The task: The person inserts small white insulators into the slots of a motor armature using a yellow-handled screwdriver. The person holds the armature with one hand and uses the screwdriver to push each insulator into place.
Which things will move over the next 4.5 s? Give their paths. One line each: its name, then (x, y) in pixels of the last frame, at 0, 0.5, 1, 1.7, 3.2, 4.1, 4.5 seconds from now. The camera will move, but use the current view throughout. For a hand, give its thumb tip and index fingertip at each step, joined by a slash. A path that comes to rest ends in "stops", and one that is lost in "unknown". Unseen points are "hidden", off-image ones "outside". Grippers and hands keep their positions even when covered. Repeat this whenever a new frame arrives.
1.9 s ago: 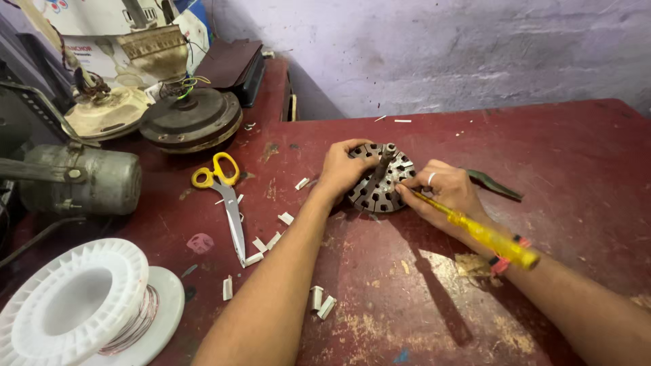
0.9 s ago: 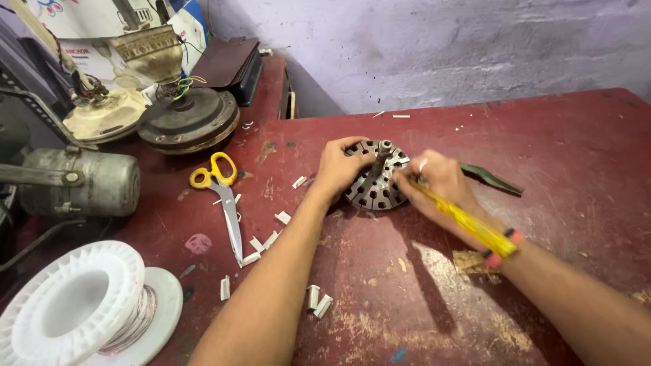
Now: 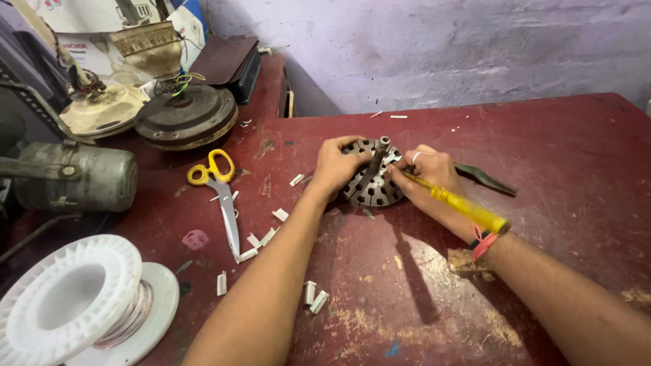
yellow-handled screwdriver: (454, 201) (459, 223) (454, 194) (534, 169) (452, 210) (481, 195) (479, 196)
right hand: (396, 174)/(403, 173) (389, 183)/(397, 179) (392, 169)/(400, 168) (428, 148)/(433, 151) (394, 173)/(403, 174) (409, 168)/(414, 167) (412, 168)/(414, 167)

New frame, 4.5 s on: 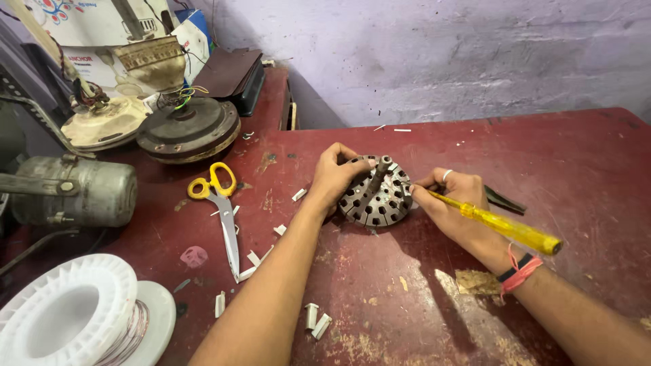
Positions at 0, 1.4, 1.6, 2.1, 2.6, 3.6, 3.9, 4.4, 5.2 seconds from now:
yellow-handled screwdriver: (486, 217) (446, 237) (453, 248) (450, 236) (455, 244) (447, 232) (446, 230) (459, 243) (452, 232)
left hand: (371, 163)/(358, 159) (371, 174)/(371, 159) stops
right hand: (416, 186)/(418, 185) (393, 196)/(399, 197) (394, 202)/(403, 206) (394, 198)/(401, 198) (396, 202)/(410, 207) (393, 197)/(396, 193) stops

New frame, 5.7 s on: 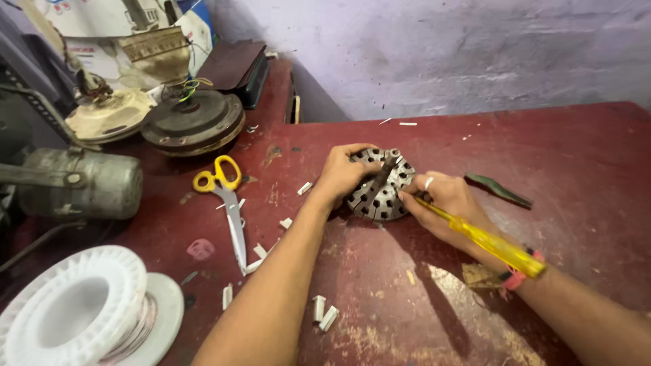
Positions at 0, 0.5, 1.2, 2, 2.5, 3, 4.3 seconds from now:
yellow-handled screwdriver: (474, 233) (480, 233) (469, 224) (475, 231) (466, 219) (479, 229) (538, 193)
right hand: (403, 197)/(413, 195) (410, 195)/(415, 193) (403, 188)/(408, 186) (405, 193)/(411, 191) (405, 189)/(410, 187) (404, 192)/(410, 190) (451, 155)/(460, 159)

